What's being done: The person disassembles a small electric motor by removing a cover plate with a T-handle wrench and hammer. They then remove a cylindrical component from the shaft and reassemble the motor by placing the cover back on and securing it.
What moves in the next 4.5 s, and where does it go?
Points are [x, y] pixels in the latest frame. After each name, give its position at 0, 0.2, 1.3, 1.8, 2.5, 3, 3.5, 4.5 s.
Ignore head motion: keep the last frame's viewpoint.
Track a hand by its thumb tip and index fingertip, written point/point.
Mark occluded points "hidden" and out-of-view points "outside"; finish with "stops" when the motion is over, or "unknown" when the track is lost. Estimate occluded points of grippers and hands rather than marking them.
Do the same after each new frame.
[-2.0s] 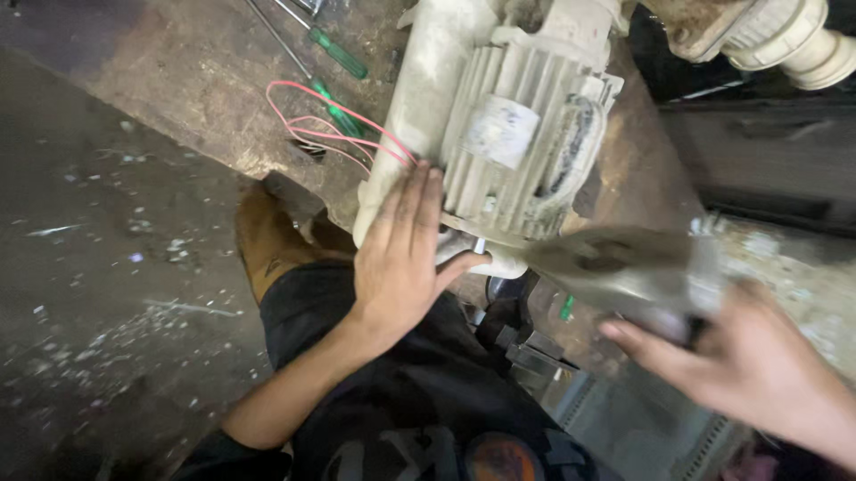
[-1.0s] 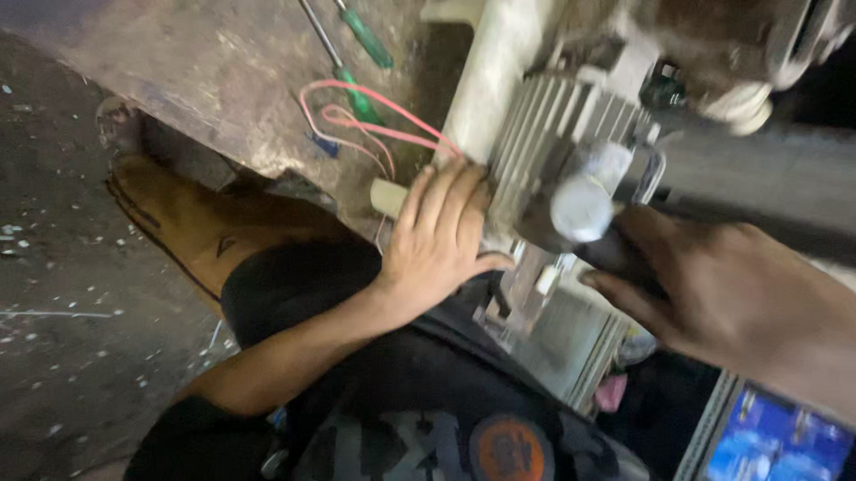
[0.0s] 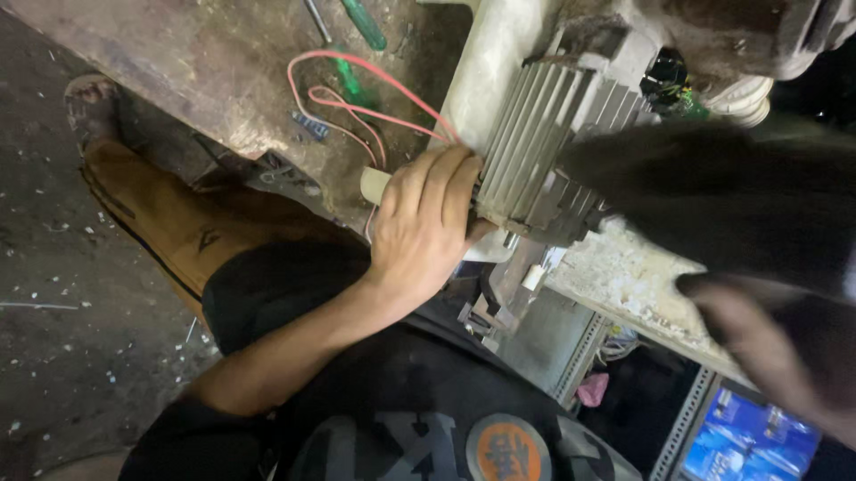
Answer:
steel hammer with dark handle: [736, 214] [603, 234] [607, 222] [605, 290] [597, 266] [737, 298] [580, 234] [535, 241]
cream finned motor pump with base and pipe: [551, 147] [556, 138] [562, 143] [556, 153] [555, 154] [515, 149] [474, 129] [444, 139]
left hand: [488, 226]/[472, 156] [489, 226]/[477, 155] [494, 231]/[480, 168] [488, 228]/[476, 180] [487, 237]/[474, 186] [498, 274]/[507, 213] [463, 245]/[457, 218] [442, 256]/[436, 232]
right hand: [644, 306]/[657, 259] [631, 309]/[640, 267] [641, 301]/[669, 254] [626, 348]/[651, 322] [621, 334]/[639, 316] [711, 336]/[679, 312] [555, 269]/[553, 250] [531, 268]/[520, 251]

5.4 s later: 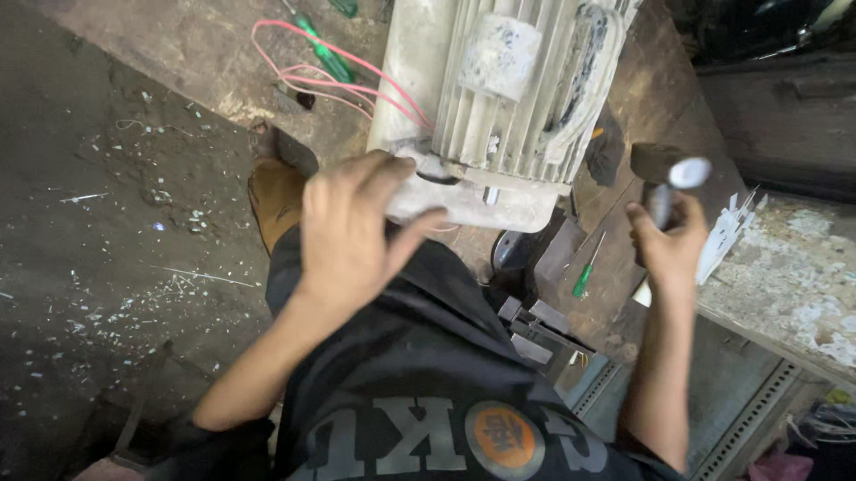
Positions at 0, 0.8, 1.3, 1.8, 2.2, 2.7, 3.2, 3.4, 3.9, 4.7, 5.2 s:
steel hammer with dark handle: [665, 180] [589, 196] [599, 202] stops
cream finned motor pump with base and pipe: [511, 80] [508, 88] [508, 88] [508, 88] [508, 88] [515, 87] [523, 103] [523, 97] [533, 73] outside outside
left hand: [440, 215]/[403, 164] [419, 44]/outside unknown
right hand: [632, 206]/[654, 199] [575, 211]/[598, 196] [594, 271]/[621, 240] [574, 249]/[586, 234] [512, 264]/[526, 241] [598, 178]/[626, 155] [602, 114]/[649, 61] [623, 119]/[638, 73] [655, 49]/[661, 51] outside outside

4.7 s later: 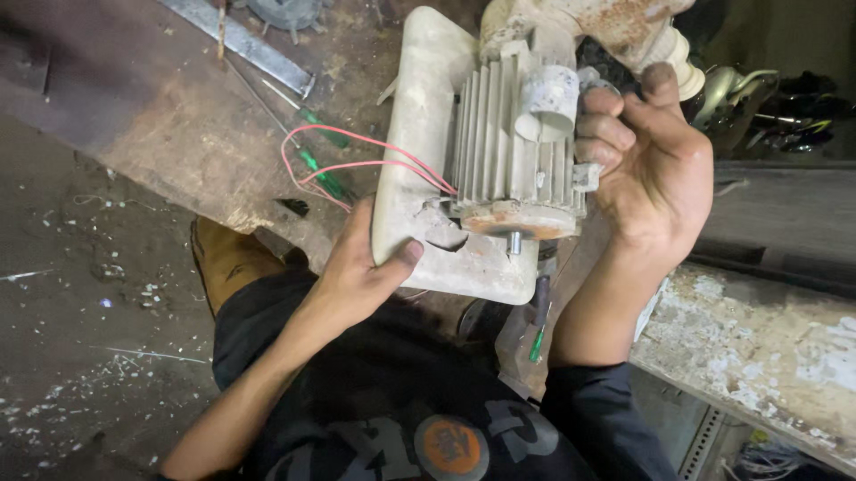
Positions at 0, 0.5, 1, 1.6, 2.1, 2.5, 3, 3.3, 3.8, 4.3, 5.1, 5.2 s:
cream finned motor pump with base and pipe: [515, 140] [524, 128] [526, 86] [503, 147] [480, 203] [486, 207] [488, 215] [481, 215] [475, 230] [483, 230] [566, 253] [563, 258]
left hand: [415, 246]/[397, 199] [414, 246]/[395, 203] [425, 202]/[399, 164] [404, 252]/[385, 195] [334, 269]/[323, 238] [451, 226]/[447, 101] [469, 224]/[487, 134] [465, 227]/[483, 134] [404, 222]/[407, 215] [401, 223]/[407, 207] [504, 244]/[500, 210] [499, 247]/[498, 212]
right hand: [635, 107]/[663, 89] [637, 88]/[669, 65] [647, 45]/[664, 23] [609, 116]/[622, 98] [555, 216]/[570, 202] [577, 218]/[588, 200] [577, 229]/[582, 203] [550, 213]/[566, 202] [560, 220]/[563, 210] [578, 219]/[578, 210] [625, 263]/[617, 262] [614, 273]/[611, 269]

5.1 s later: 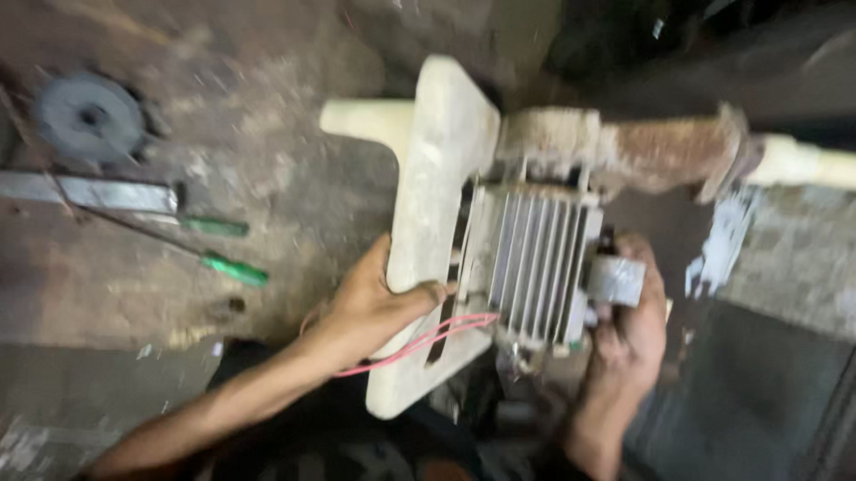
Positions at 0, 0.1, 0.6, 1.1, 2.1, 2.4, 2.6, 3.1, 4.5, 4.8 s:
cream finned motor pump with base and pipe: [538, 261] [541, 264] [512, 261] [459, 259] [357, 334] [359, 359] [353, 362] [391, 337] [413, 350] [426, 333]
left hand: [444, 284]/[440, 237] [439, 289]/[437, 240] [392, 280]/[392, 229] unknown
right hand: [633, 242]/[621, 245] [628, 252]/[622, 248] [620, 251]/[609, 246] [562, 253]/[552, 244] [503, 303]/[493, 284] outside unknown

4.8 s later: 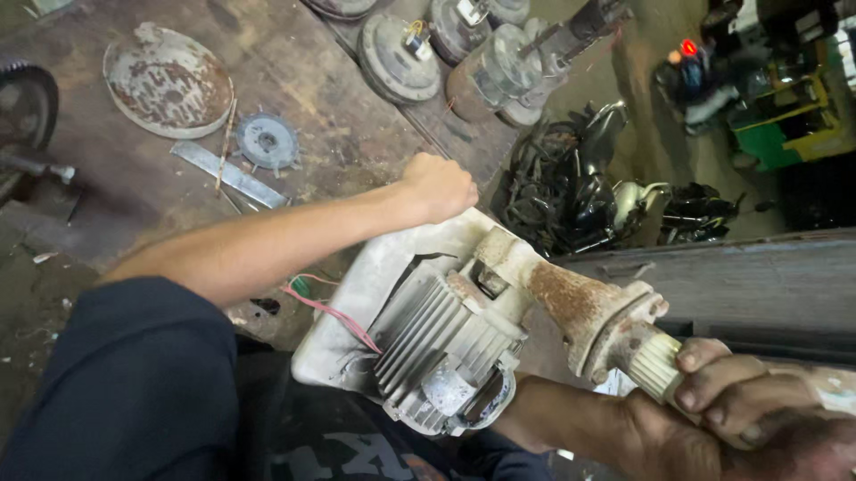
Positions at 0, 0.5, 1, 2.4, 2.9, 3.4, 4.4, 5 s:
cream finned motor pump with base and pipe: [444, 347] [442, 351] [433, 348] [458, 290] [460, 286] [461, 280] [452, 296] [452, 296]
left hand: [471, 193]/[451, 198] [470, 199]/[453, 203] [490, 211]/[479, 213] [479, 458]/[490, 428] outside [237, 395]/[245, 389] [265, 385]/[266, 432] [352, 474]/[357, 469]
right hand: [832, 448]/[743, 425] [776, 457]/[729, 439] [832, 472]/[717, 434] [685, 180]/[661, 185] unknown

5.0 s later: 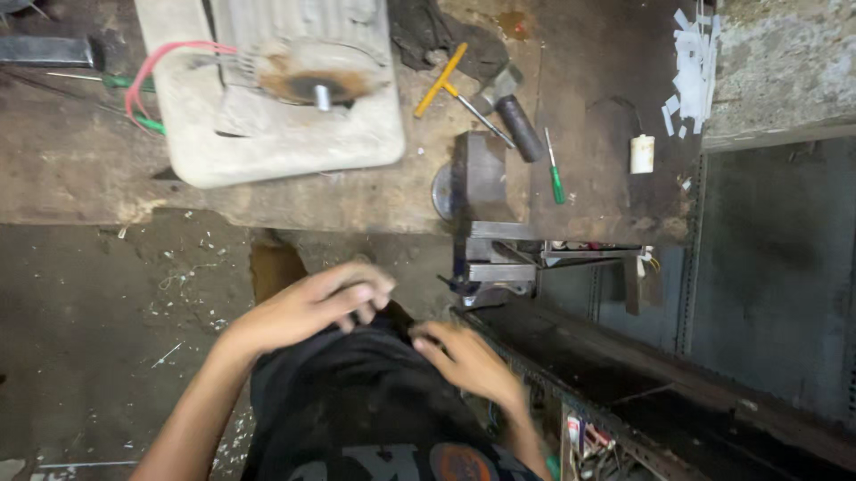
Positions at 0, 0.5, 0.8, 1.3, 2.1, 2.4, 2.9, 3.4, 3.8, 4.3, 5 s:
steel hammer with dark handle: [510, 107] [509, 108] [504, 100] outside [437, 22] outside [407, 11] outside [485, 8] outside [417, 12]
cream finned motor pump with base and pipe: [301, 47] [301, 47] [301, 47] outside outside outside outside outside outside outside outside
left hand: [368, 289]/[382, 282] [313, 225]/[280, 186] [359, 155]/[285, 98] [385, 138]/[268, 48] [402, 150]/[302, 59] [398, 143]/[307, 58] [400, 144]/[311, 58] [398, 140]/[312, 61] [395, 138]/[308, 59] [396, 141]/[308, 64] [387, 129]/[306, 57]
right hand: [418, 343]/[414, 330] [526, 120]/[545, 102] [500, 123]/[523, 100] [639, 73]/[630, 85] [583, 82]/[570, 43] [552, 73]/[533, 27] [564, 85]/[545, 37] [555, 68]/[539, 25] [604, 97]/[570, 51] [561, 58]/[541, 22] [555, 78]/[549, 36]

